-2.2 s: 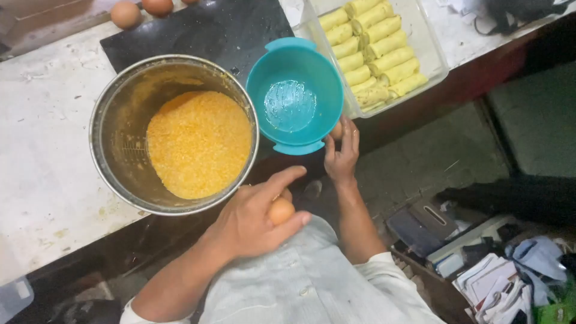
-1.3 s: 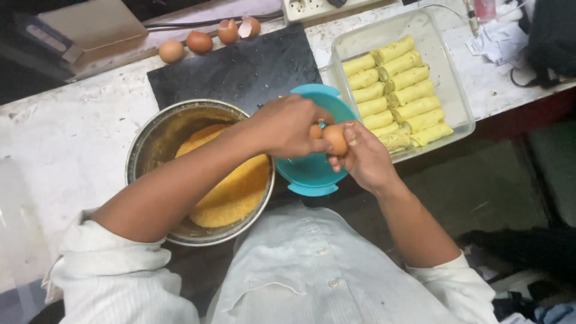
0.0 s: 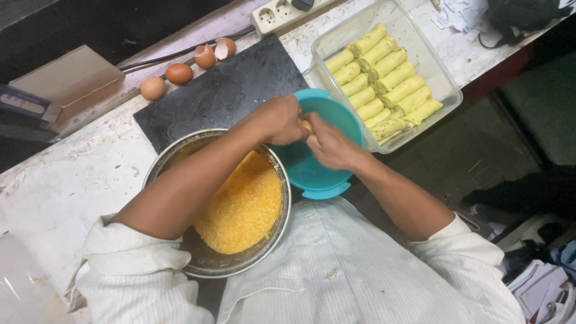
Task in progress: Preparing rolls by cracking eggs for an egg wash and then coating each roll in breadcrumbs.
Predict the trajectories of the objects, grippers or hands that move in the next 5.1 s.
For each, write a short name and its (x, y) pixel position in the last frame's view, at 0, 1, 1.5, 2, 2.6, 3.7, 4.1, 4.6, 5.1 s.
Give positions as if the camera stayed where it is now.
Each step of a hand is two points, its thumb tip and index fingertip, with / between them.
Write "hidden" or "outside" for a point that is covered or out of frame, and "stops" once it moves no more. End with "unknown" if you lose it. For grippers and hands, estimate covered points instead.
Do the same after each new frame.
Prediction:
brown egg: (306, 126) (314, 125) (308, 122) (331, 123) (326, 113) (293, 118) (243, 35) (245, 40) (245, 40)
brown egg: hidden hidden hidden hidden (286, 113) (267, 132) (228, 161) (319, 122) (388, 181)
left hand: (301, 131)/(296, 127) (312, 134)/(306, 121) (309, 137)/(302, 120) (302, 122)/(307, 116) (309, 119)/(295, 116) (283, 135)/(277, 123) (247, 168)/(234, 153) (341, 144)/(328, 104) (358, 193)/(339, 178)
right hand: (311, 136)/(302, 122) (318, 135)/(307, 117) (314, 140)/(304, 111) (333, 137)/(333, 112) (345, 131)/(349, 104) (305, 136)/(290, 101) (245, 47)/(242, 20) (335, 133)/(334, 100) (377, 184)/(394, 164)

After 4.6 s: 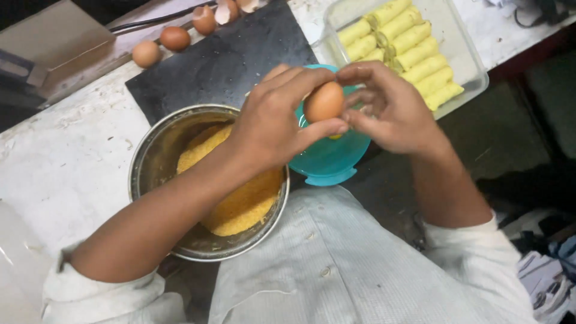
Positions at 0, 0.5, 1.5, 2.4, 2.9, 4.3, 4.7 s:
brown egg: (324, 102) (394, 170) (361, 155) (379, 132) (334, 112) (331, 105) (330, 104)
left hand: (347, 128)/(335, 81) (361, 180)/(342, 163) (334, 183)/(320, 168) (366, 148)/(396, 119) (331, 123)/(333, 110) (307, 111)/(313, 100) (309, 115)/(315, 102)
right hand: (342, 115)/(343, 76) (382, 171)/(402, 151) (351, 160)/(367, 143) (393, 133)/(376, 114) (332, 132)/(328, 95) (338, 125)/(334, 91) (339, 118)/(332, 88)

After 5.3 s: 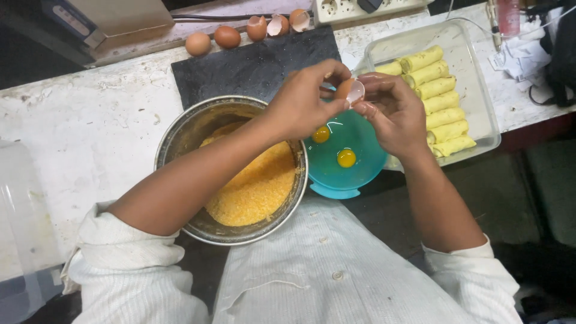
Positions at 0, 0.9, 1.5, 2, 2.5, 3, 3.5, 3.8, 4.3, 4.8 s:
brown egg: (351, 92) (297, 46) stops
left hand: (345, 104)/(351, 78) (312, 108)/(300, 98) (301, 106)/(315, 94) (293, 112)/(316, 95) (299, 109)/(315, 97) (295, 111)/(318, 95) (295, 106)/(317, 95) (304, 108)/(318, 97) (301, 104)/(316, 98) (300, 104)/(316, 97)
right hand: (356, 103)/(369, 86) (356, 166)/(317, 141) (348, 148)/(327, 138) (347, 151)/(327, 144) (317, 142)/(317, 155) (329, 167)/(303, 164) (333, 158)/(327, 159) (352, 147)/(332, 138) (330, 152)/(318, 145) (331, 174)/(300, 166)

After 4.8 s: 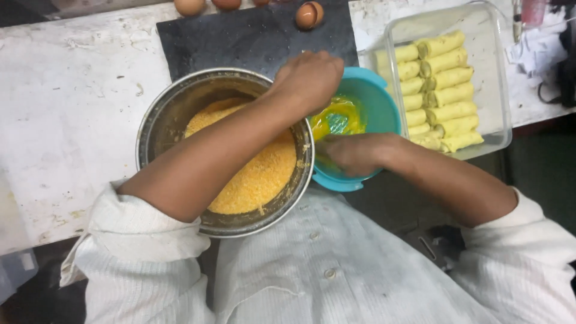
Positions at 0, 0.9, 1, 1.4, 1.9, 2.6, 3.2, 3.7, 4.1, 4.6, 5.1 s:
yellow crepe roll: (441, 43) (441, 43) (441, 43) (441, 43) (441, 43) (441, 43) (441, 43) (441, 43) (443, 42) (457, 50) (440, 80)
left hand: (314, 84)/(332, 78) (312, 79)/(329, 79) (320, 83)/(329, 78) (315, 82)/(324, 77) (313, 81)/(327, 81) (315, 78)/(333, 77) (317, 78)/(328, 73) (356, 63)/(335, 70) (335, 100)/(333, 94) (270, 184)/(265, 185) (242, 161)/(235, 153)
right hand: (340, 164)/(306, 152) (348, 158)/(327, 152) (348, 122)/(340, 112) (348, 125)/(342, 112) (354, 140)/(321, 124) (344, 155)/(320, 150) (365, 110)/(364, 109) (438, 72)/(427, 59) (472, 49)/(441, 42) (474, 60)/(466, 50) (439, 63)/(423, 56)

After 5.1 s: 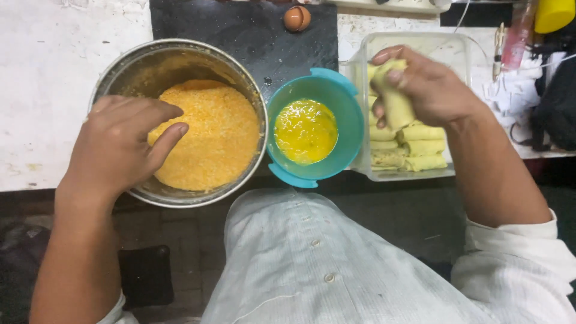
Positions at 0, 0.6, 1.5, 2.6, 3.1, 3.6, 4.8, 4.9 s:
yellow crepe roll: (393, 94) (292, 124) (295, 116) (305, 110) (329, 109) (296, 116) (219, 155) (221, 138)
left hand: (182, 127)/(177, 118) (164, 130)/(172, 120) (191, 109)/(196, 110) (195, 104)/(201, 100) (192, 111)/(203, 101) (181, 96)/(225, 89) (209, 173)/(225, 153) (226, 151)/(230, 125)
right hand: (387, 73)/(375, 65) (297, 135)/(298, 117) (306, 127)/(303, 109) (296, 125)/(292, 101) (338, 124)/(340, 96) (313, 114)/(309, 105) (308, 124)/(304, 119) (309, 128)/(305, 121)

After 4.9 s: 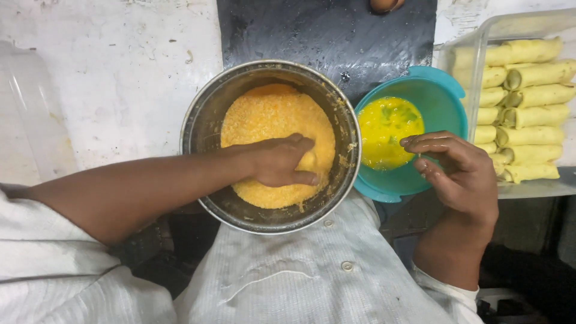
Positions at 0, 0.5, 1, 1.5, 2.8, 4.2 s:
yellow crepe roll: (308, 160) (291, 159) (272, 159) (272, 159) (306, 142) (182, 181)
large clear plastic container: (32, 112) (32, 112) (32, 112) (3, 185) (141, 106) (141, 106)
left hand: (319, 180)/(313, 141) (302, 144)/(301, 145) (221, 143)/(221, 128) (51, 142)/(60, 152) (288, 140)/(294, 143) (174, 197)/(181, 169)
right hand: (417, 160)/(412, 151) (399, 168)/(396, 154) (411, 147)/(407, 126) (406, 148)/(401, 128) (390, 166)/(388, 145) (382, 162)/(381, 137)

